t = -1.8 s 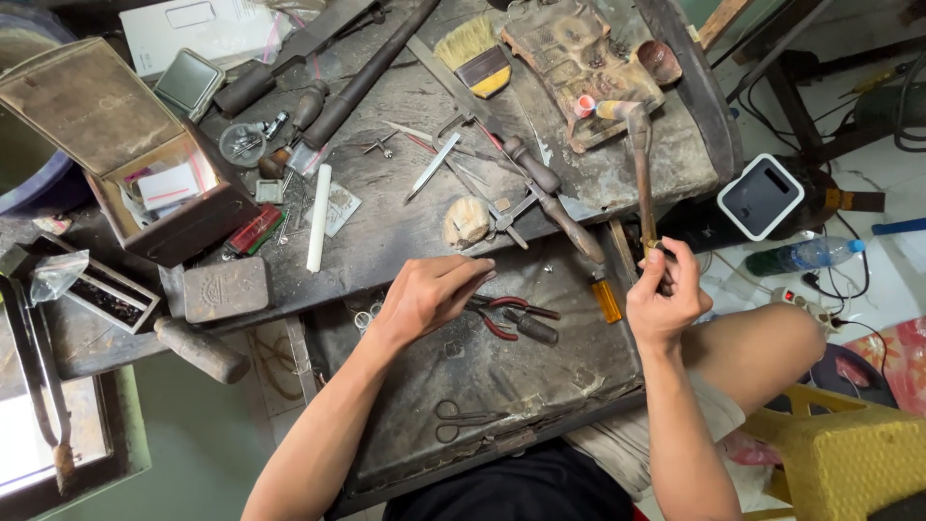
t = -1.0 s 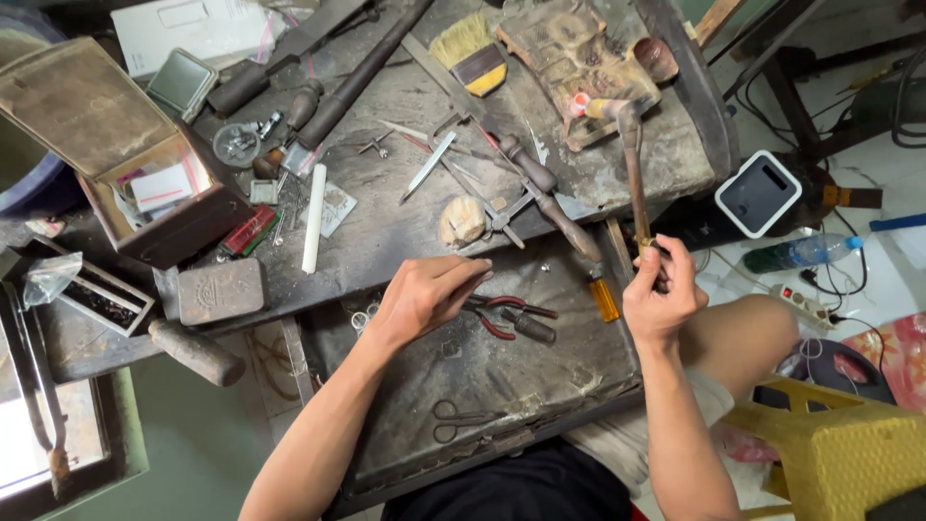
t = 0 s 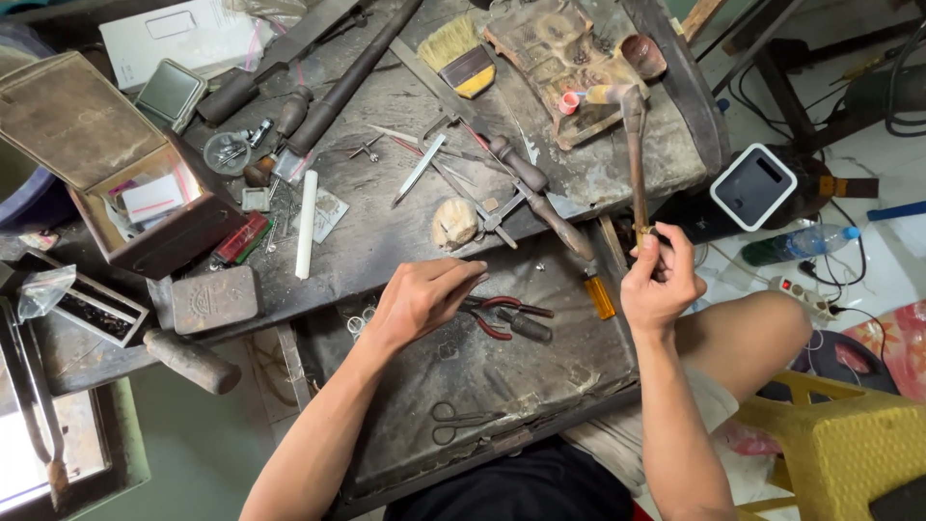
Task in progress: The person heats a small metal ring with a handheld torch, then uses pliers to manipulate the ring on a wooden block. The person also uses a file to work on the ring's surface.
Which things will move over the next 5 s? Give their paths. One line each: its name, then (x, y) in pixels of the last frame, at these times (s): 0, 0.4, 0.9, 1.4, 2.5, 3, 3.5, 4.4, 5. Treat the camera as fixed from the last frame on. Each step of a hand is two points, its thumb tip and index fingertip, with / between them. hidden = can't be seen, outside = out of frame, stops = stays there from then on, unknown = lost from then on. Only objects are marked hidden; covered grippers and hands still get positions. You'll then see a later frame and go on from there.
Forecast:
handheld gas torch: (639, 188) (639, 193) (631, 197) (633, 192) (658, 2) (658, 17) stops
small metal ring: (569, 101) (569, 101) (569, 101) (569, 101) (569, 101) (569, 101) (566, 101) (562, 100) (485, 79)
silver tweezers: (420, 169) (420, 169) (420, 169) (420, 169) (420, 169) (389, 136) (518, 97) (601, 89) (526, 70)
left hand: (475, 275)/(482, 273) (472, 274)/(482, 273) (468, 274)/(476, 272) (471, 272)/(480, 270) (475, 274)/(477, 253) (457, 264)/(462, 256) (450, 252)/(449, 244) (408, 212)/(394, 196) (398, 217)/(386, 201)
right hand: (658, 235)/(658, 224) (658, 238)/(659, 227) (650, 238)/(653, 229) (654, 235)/(654, 228) (679, 25)/(691, 5) (420, 192)/(394, 179) (526, 107)/(514, 103) (600, 89)/(614, 89) (524, 70)/(535, 76)

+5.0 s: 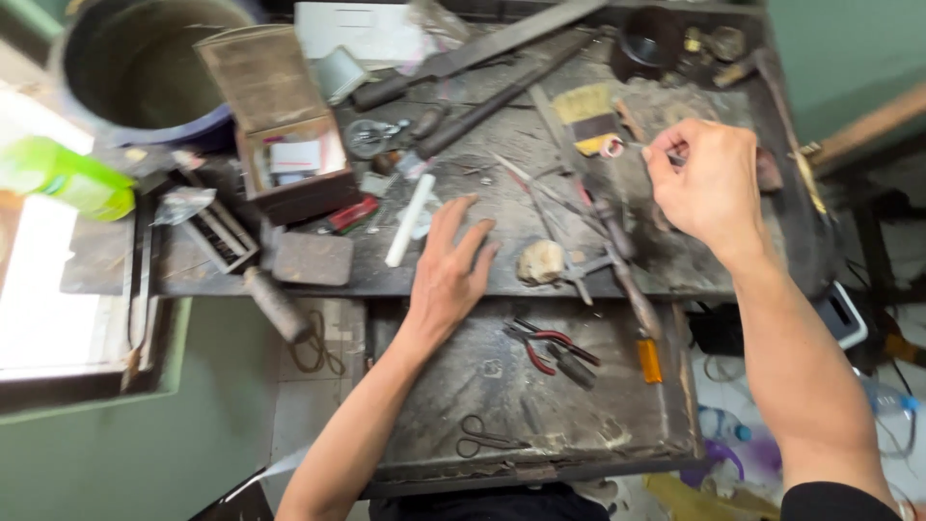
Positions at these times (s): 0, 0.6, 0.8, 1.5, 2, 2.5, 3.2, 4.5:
small metal ring: (612, 146) (179, 60) (177, 60) (171, 62) (166, 63) (483, 105) (683, 220) (526, 264)
silver tweezers: (651, 149) hidden hidden hidden hidden (523, 101) (710, 240) (683, 245)
left hand: (494, 241)/(489, 224) (489, 248)/(492, 232) (478, 252)/(488, 252) (482, 253)/(491, 228) (471, 251)/(467, 249) (473, 245)/(468, 237) (504, 254)/(499, 250) (531, 272)/(525, 267)
right hand: (650, 149)/(657, 157) (174, 63)/(179, 26) (203, 59)/(186, 45) (225, 67)/(205, 58) (176, 43)/(157, 18) (531, 102)/(540, 109) (717, 241)/(719, 246) (637, 271)/(636, 275)

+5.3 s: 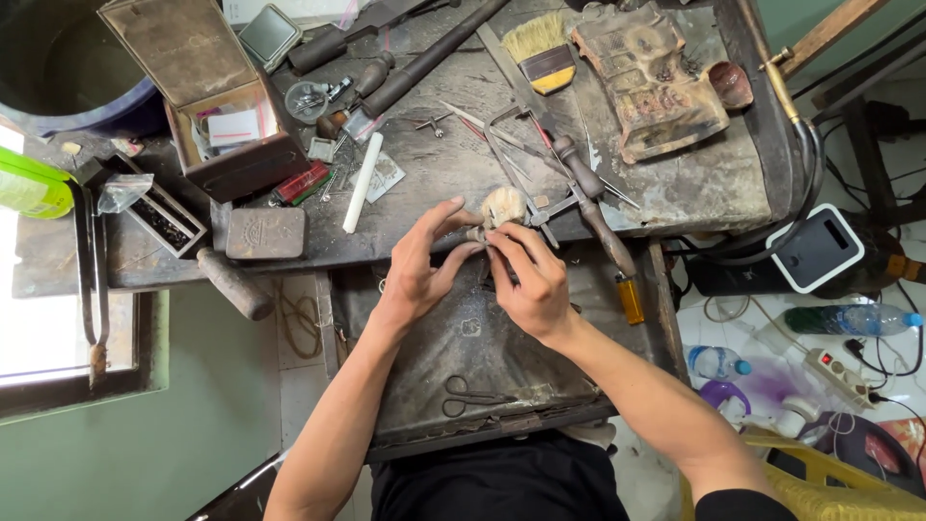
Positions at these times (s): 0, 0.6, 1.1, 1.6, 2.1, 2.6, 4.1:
small metal ring: (479, 234) (485, 241) (478, 249) (492, 240) (487, 240) (448, 221) (474, 233)
red-handled pliers: hidden hidden hidden hidden hidden (507, 295) (510, 261)
left hand: (483, 243)/(463, 196) (494, 254)/(471, 212) (495, 255)/(469, 214) (488, 251)/(480, 225) (475, 235)/(467, 227) (458, 225)/(452, 227) (479, 246)/(465, 197)
right hand: (492, 242)/(488, 238) (498, 242)/(492, 240) (488, 252)/(487, 241) (499, 242)/(500, 235) (500, 245)/(495, 244) (527, 296)/(526, 288) (506, 262)/(495, 271)

